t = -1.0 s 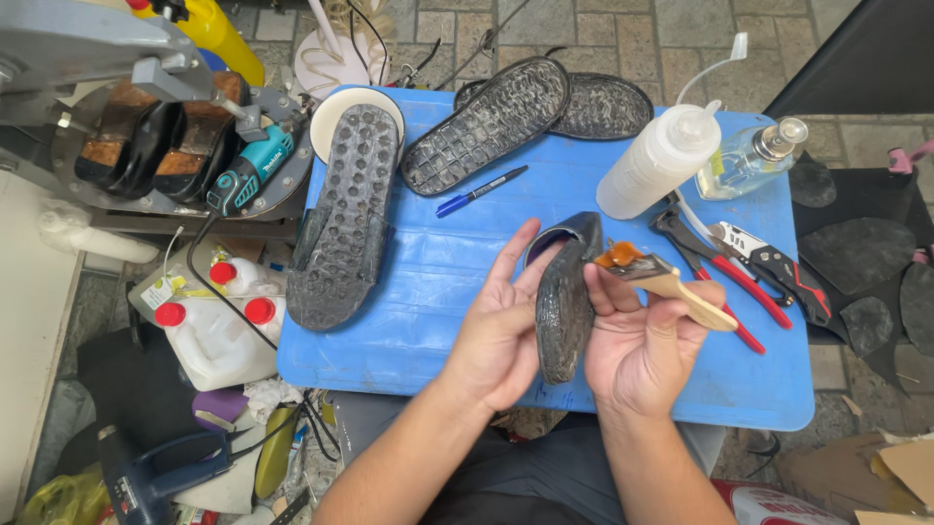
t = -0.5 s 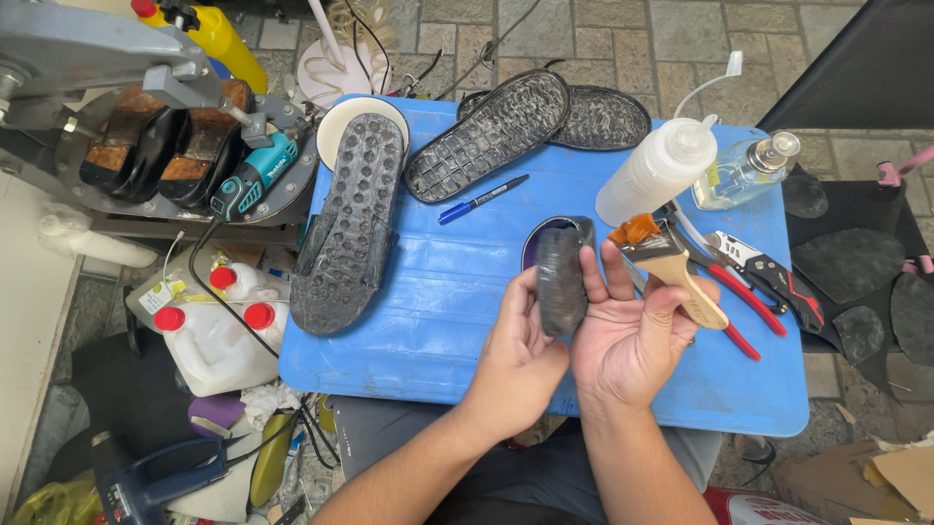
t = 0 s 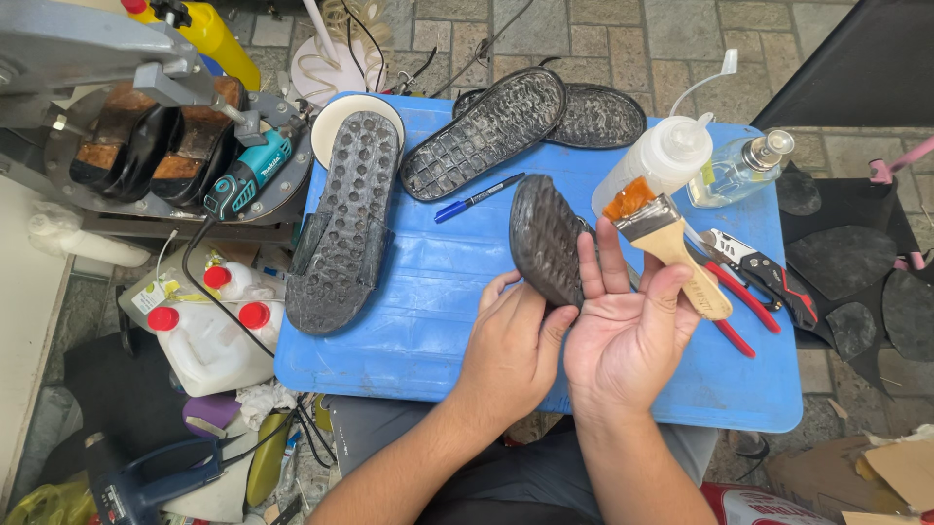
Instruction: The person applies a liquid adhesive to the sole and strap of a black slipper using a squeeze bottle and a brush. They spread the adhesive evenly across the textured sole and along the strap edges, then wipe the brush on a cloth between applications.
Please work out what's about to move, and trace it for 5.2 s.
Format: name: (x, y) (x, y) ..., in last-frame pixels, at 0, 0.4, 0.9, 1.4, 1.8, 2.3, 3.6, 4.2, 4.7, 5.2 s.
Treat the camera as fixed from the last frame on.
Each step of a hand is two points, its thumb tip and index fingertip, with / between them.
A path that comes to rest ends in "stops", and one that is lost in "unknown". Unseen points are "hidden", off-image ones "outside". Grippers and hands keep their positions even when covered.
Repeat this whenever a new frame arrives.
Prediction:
black slipper with dark blue strap: (549, 245) (557, 261) (529, 335) (537, 332) (542, 330) (542, 329) (533, 329) (532, 340) (509, 334) (515, 262)
wooden-handled glue brush: (665, 245) (660, 229) (708, 233) (655, 266) (646, 264) (666, 275) (651, 315) (656, 311) (694, 276) (625, 290)
left hand: (568, 310)/(562, 292) (557, 294)/(530, 222) (522, 328)/(530, 293) (533, 341)/(540, 309) (537, 342)/(544, 310) (536, 341)/(543, 309) (524, 339)/(534, 310) (524, 340)/(536, 314) (511, 297)/(521, 276) (496, 223)/(528, 193)
right hand: (687, 277)/(677, 235) (684, 256)/(669, 218) (698, 238)/(731, 227) (635, 263)/(657, 256) (626, 261)/(647, 251) (645, 274)/(663, 265) (640, 314)/(654, 302) (637, 314)/(651, 299) (683, 282)/(725, 268) (651, 239)/(634, 257)

